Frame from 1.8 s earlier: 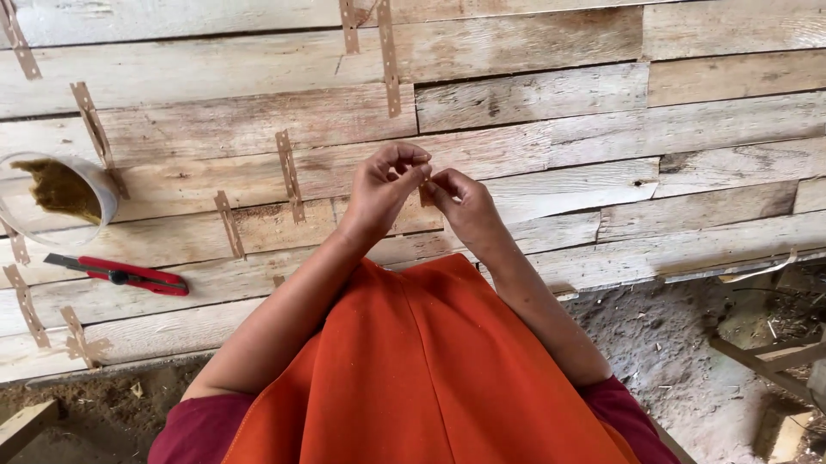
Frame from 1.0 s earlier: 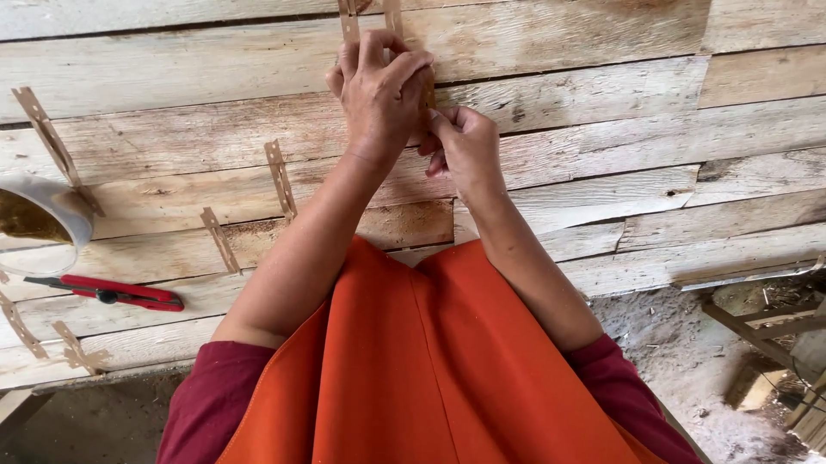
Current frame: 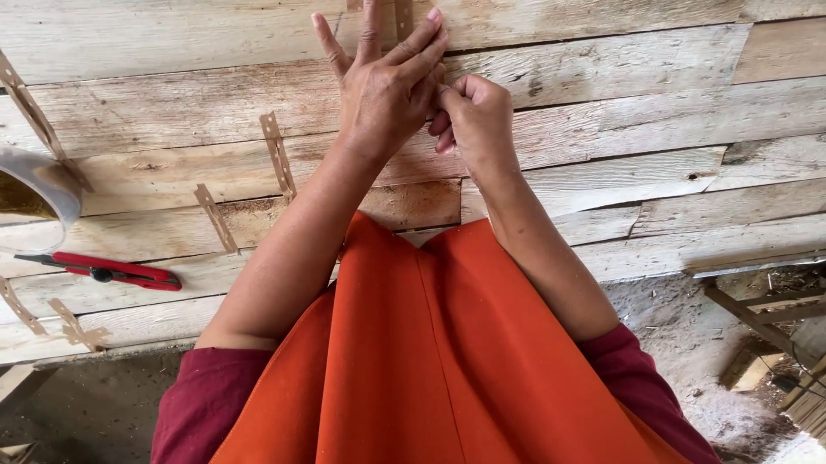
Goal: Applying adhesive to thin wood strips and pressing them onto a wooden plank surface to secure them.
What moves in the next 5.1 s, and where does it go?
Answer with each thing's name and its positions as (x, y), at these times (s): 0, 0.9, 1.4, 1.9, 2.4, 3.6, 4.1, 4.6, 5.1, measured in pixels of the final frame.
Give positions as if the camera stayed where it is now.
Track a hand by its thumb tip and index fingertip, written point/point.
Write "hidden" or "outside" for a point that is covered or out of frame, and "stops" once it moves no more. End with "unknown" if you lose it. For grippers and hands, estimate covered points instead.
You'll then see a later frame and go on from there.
short brown perforated tape piece: hidden hidden (432, 80) (439, 74) (425, 62) stops
left hand: (439, 59)/(448, 33) (447, 72)/outside (439, 64)/(435, 7) (425, 69)/(438, 6) (341, 189)/(353, 167) outside outside outside outside
right hand: (439, 91)/(436, 107) (429, 22)/(480, 21) (416, 47)/(484, 0) (420, 95)/(469, 12) (399, 161)/(408, 158) outside outside outside outside

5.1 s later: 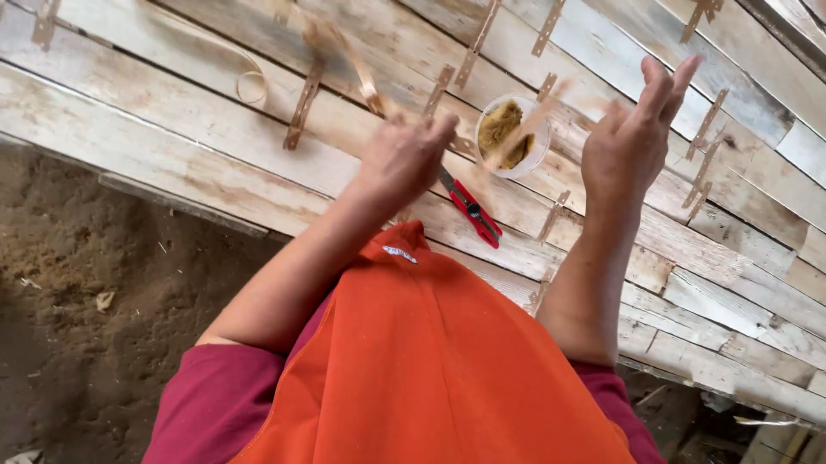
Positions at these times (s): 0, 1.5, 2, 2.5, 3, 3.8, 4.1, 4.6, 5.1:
long tangled brown perforated tape: (338, 49) (267, 81) (265, 63) (256, 65) (265, 66) stops
medium curled brown perforated tape strip: hidden hidden hidden (606, 134) (691, 167) (799, 314) (776, 343) (765, 258) (758, 246)
clear plastic tub with yellow-brown sponge: (511, 135) (511, 135) (511, 135) (511, 135) (513, 138) (672, 247) (677, 249) stops
left hand: (429, 138)/(446, 130) (525, 181)/(497, 180) (507, 160)/(496, 162) (465, 76)/(460, 97) (481, 127)/(488, 115) (687, 258)/(708, 213) (705, 257)/(708, 241) (712, 277)/(700, 267) (748, 245)/(741, 226)
right hand: (624, 110)/(671, 58) (534, 173)/(535, 172) (563, 152)/(563, 156) (611, 155)/(600, 166) (724, 176)/(720, 165) outside outside outside/(814, 271) outside/(818, 238)

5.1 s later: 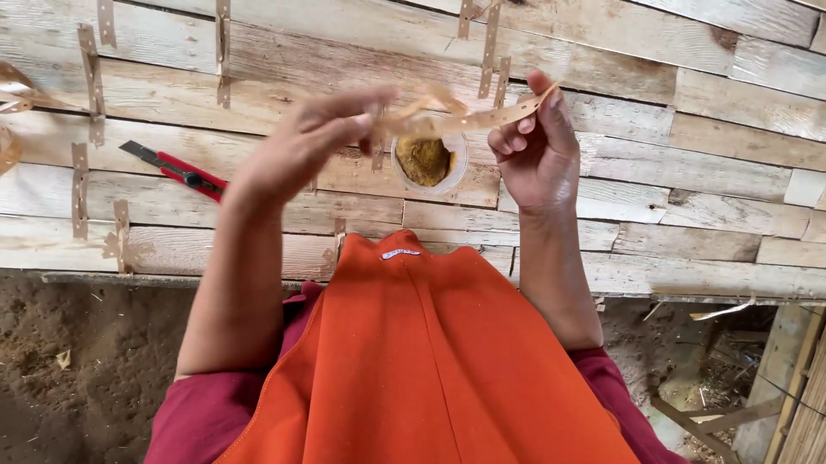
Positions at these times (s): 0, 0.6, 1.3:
medium curled brown perforated tape strip: (432, 116) (396, 166) (363, 85)
left hand: (369, 120)/(397, 97) (400, 174)/(399, 193) (401, 167)/(394, 191)
right hand: (552, 96)/(534, 78) (539, 119)/(524, 110) (421, 196)/(406, 144)

